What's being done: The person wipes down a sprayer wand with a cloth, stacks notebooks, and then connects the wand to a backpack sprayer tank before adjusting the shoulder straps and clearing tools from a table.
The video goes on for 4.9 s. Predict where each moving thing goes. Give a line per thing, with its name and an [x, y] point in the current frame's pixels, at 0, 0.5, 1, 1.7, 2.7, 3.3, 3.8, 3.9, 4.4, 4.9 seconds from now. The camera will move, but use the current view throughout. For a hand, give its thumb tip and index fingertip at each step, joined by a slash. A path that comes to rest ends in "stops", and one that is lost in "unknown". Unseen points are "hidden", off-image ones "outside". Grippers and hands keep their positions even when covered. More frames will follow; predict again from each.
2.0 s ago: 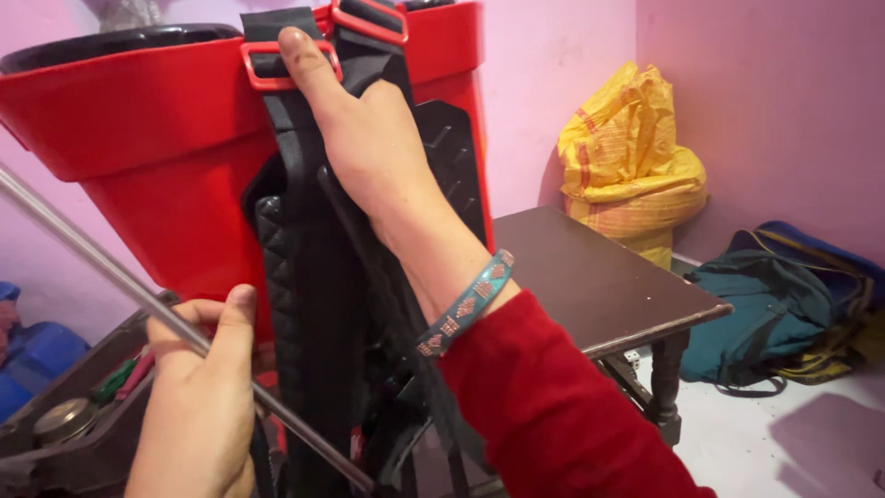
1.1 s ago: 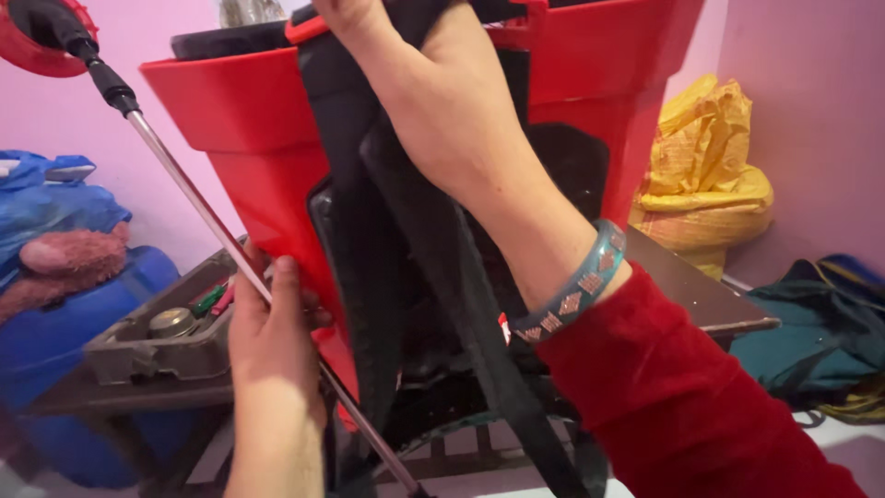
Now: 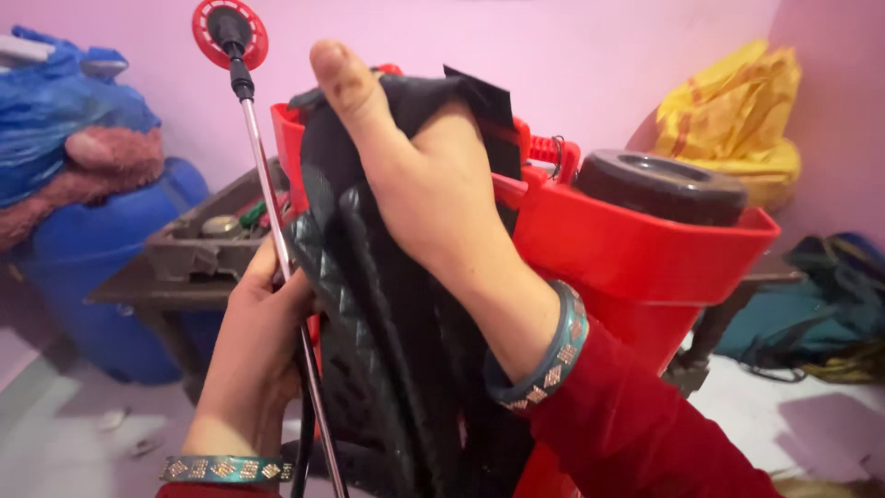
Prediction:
red backpack sprayer tank: [498, 325] [418, 406] [322, 435] [297, 463] [293, 468] [319, 453] [266, 472] [240, 476] outside outside
metal sprayer wand with red nozzle: [277, 235] [237, 362] [115, 434] [98, 469] [72, 422] [157, 384] [158, 352] [126, 348] outside outside
left hand: [325, 258]/[321, 224] [259, 352]/[265, 322] [158, 443]/[173, 425] [182, 488]/[180, 467] [88, 388]/[99, 384] [191, 360]/[171, 361] [180, 371]/[144, 348] [171, 371]/[112, 344] [97, 420]/outside [18, 448]/outside
right hand: [323, 58]/[350, 161] [257, 290]/[254, 310] [155, 437]/[157, 461] [130, 466]/[143, 494] outside [322, 448]/[338, 362] [299, 426]/[319, 382] [271, 430]/[292, 386] [157, 453]/[189, 405] [139, 481]/[161, 388]

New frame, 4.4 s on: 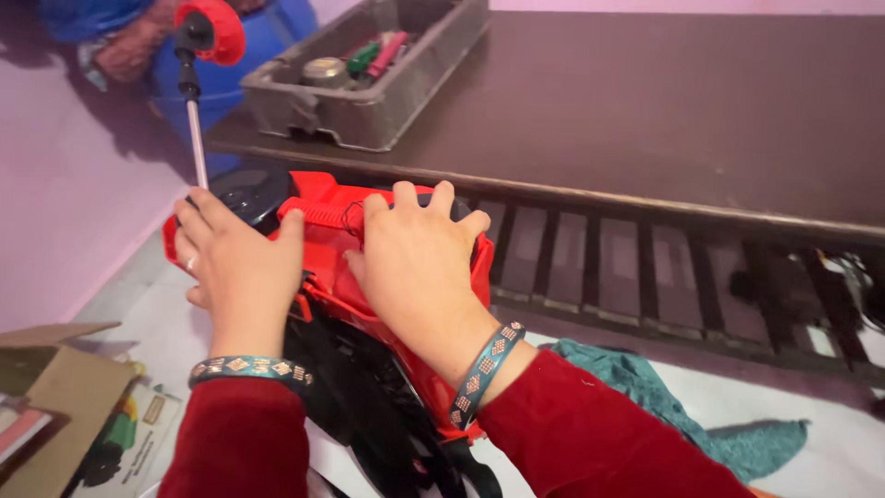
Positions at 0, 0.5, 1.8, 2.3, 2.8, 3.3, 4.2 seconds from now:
red backpack sprayer tank: [339, 297] [302, 298] [192, 280] [150, 262] [12, 227] outside [267, 289]
metal sprayer wand with red nozzle: [202, 177] [137, 219] [112, 341] stops
left hand: [299, 219]/[190, 193] [244, 227]/[132, 232] [301, 264]/[243, 224] [246, 281]/[249, 237] [185, 257]/[190, 222] [143, 238]/[145, 203] [292, 213]/[275, 162]
right hand: [354, 262]/[382, 223] [346, 282]/[364, 196] [266, 329]/[310, 238] [251, 347]/[274, 260] [203, 320]/[197, 241] [164, 311]/[142, 243] [311, 258]/[296, 195]

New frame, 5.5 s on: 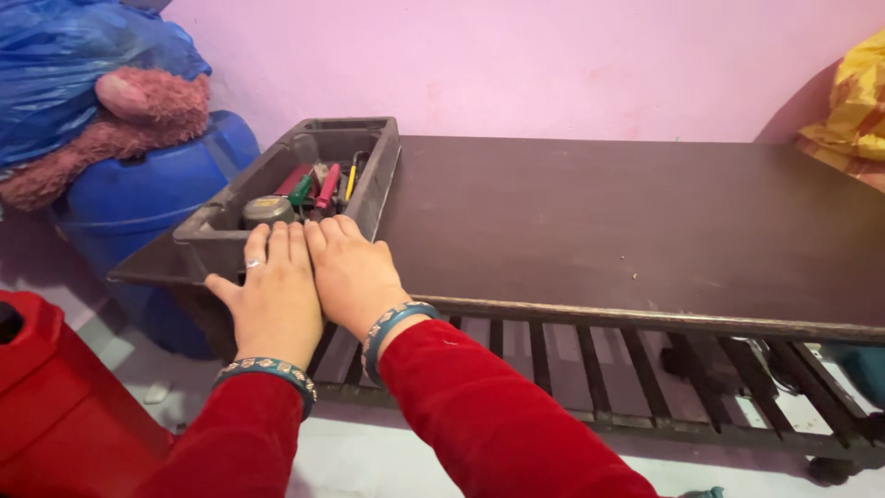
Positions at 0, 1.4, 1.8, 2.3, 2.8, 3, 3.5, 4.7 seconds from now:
grey plastic tool tray with tools: [304, 191] [370, 227] [367, 219] [379, 228] [381, 249] [376, 262] [385, 287] [207, 326]
left hand: [300, 268]/[295, 228] [426, 310]/[384, 273] [343, 313]/[361, 295] [349, 313]/[371, 304] [343, 304]/[361, 311] [329, 302]/[366, 312] [331, 304]/[365, 308] [102, 350]/[139, 346]
right hand: [318, 264]/[309, 226] [511, 225]/[491, 213] [352, 296]/[357, 274] [384, 301]/[368, 256] [398, 340]/[419, 307] [392, 376]/[417, 332] [392, 427]/[414, 368] outside/[235, 431]

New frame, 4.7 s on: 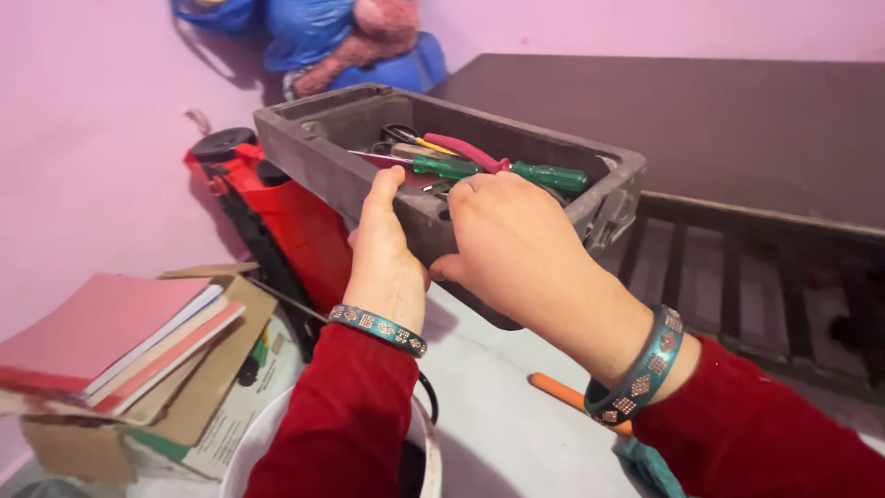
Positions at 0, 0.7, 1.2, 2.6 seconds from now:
grey plastic tool tray with tools: [442, 173] [115, 255] [2, 353] [86, 336]
left hand: [394, 166]/[399, 181] [108, 259]/[119, 296] [41, 341]/[77, 354] [179, 329]/[238, 277]
right hand: [442, 276]/[472, 225] [203, 338]/[192, 275] [171, 370]/[134, 327] [242, 310]/[220, 278]

